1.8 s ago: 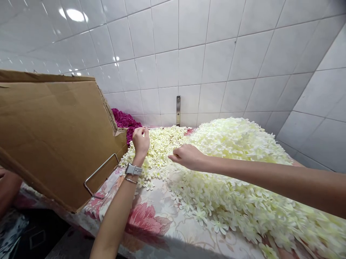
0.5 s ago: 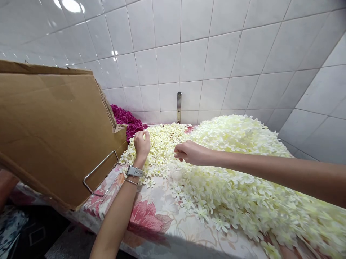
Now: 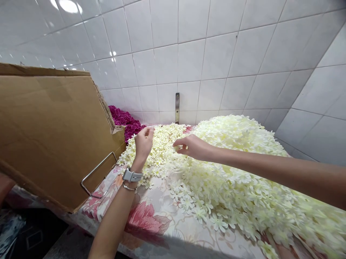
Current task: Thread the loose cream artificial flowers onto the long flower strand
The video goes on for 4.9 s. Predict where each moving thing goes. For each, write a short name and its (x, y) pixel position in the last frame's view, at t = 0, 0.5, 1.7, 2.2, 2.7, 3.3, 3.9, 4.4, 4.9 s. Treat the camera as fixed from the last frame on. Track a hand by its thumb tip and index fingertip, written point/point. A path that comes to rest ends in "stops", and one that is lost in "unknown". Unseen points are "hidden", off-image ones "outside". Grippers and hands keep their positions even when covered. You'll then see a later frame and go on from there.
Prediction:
small cream artificial flower: (192, 145) hidden (262, 115) (259, 121) (260, 120) (247, 125) (249, 130) (255, 135) (247, 128)
left hand: (153, 128)/(157, 132) (227, 125)/(225, 130) unknown
right hand: (179, 152)/(175, 150) (223, 125)/(227, 129) (267, 114)/(260, 124) (262, 118)/(259, 126) (263, 119)/(260, 125) (254, 125)/(251, 131) (252, 126)/(252, 135) (260, 132)/(260, 141) (259, 119)/(257, 122)

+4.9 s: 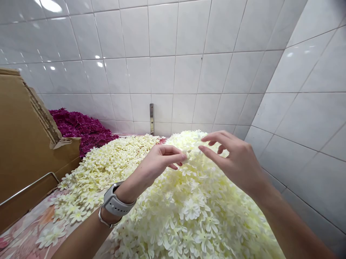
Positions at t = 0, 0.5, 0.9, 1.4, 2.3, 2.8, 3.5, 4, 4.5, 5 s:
small cream artificial flower: (189, 156) (185, 153) (187, 154) (187, 160) (186, 154) (187, 156) (168, 202) outside outside outside
left hand: (190, 158)/(188, 164) (189, 152)/(186, 160) (189, 156)/(182, 162) (193, 163)/(185, 166) (189, 153)/(184, 160) (189, 156)/(184, 162) (168, 202)/(167, 203) outside outside outside
right hand: (200, 146)/(202, 147) (196, 150)/(201, 155) (200, 155)/(197, 157) (188, 164)/(193, 166) (196, 155)/(192, 157) (198, 158)/(195, 156) (223, 123)/(220, 126) outside outside outside

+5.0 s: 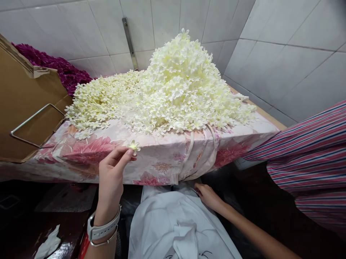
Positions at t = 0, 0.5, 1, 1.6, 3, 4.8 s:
small cream artificial flower: (134, 147) (137, 154) (117, 151) (110, 113) (132, 111) hidden
left hand: (133, 150)/(132, 151) (135, 157)/(135, 158) (114, 155)/(115, 156) (109, 113)/(111, 117) (134, 112)/(137, 117) (141, 111)/(144, 119)
right hand: (191, 191)/(193, 190) (173, 187)/(173, 182) (166, 183)/(168, 184) (146, 89)/(145, 88) (135, 106)/(133, 111) (109, 121)/(102, 130)

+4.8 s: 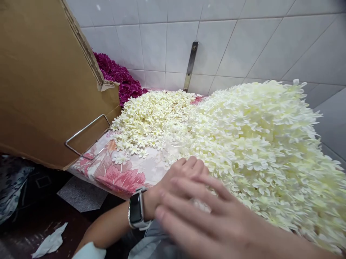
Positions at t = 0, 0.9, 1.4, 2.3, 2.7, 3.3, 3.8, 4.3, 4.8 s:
small cream artificial flower: hidden (195, 164) (192, 170) (187, 171) (184, 169) (184, 169) (185, 172) (183, 169) (186, 172)
left hand: (199, 169)/(199, 181) (195, 164)/(196, 167) (192, 172)/(189, 177) (184, 169)/(182, 173) (182, 169)/(181, 172) (182, 169)/(180, 172) (183, 171)/(181, 173) (184, 170)/(182, 171) (186, 174)/(184, 180)
right hand: (181, 229)/(158, 214) (202, 167)/(201, 167) (203, 166)/(200, 172) (213, 158)/(204, 159) (210, 145)/(216, 156) (206, 136)/(205, 137) (193, 161)/(196, 156) (208, 145)/(207, 154) (202, 155)/(198, 162)

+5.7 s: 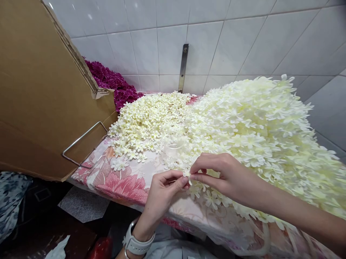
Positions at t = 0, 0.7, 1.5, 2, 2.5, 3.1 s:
small cream artificial flower: (188, 176) (188, 176) (189, 178) (195, 167) (200, 175) (205, 182)
left hand: (192, 178)/(189, 181) (188, 176)/(184, 181) (188, 176)/(185, 183) (192, 173)/(196, 171) (195, 175)/(194, 176) (200, 182)/(203, 184)
right hand: (194, 175)/(195, 183) (212, 140)/(204, 146) (206, 144)/(207, 151) (194, 168)/(194, 173) (203, 175)/(203, 184) (204, 186)/(212, 189)

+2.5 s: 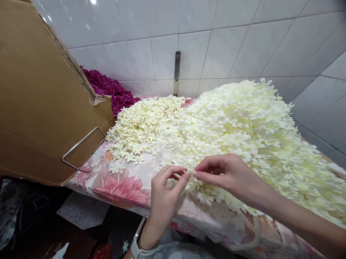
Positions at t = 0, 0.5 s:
small cream artificial flower: (192, 173) (196, 179)
left hand: (187, 173)/(187, 174) (192, 179)/(194, 181)
right hand: (194, 172)/(194, 181) (194, 182)/(202, 185)

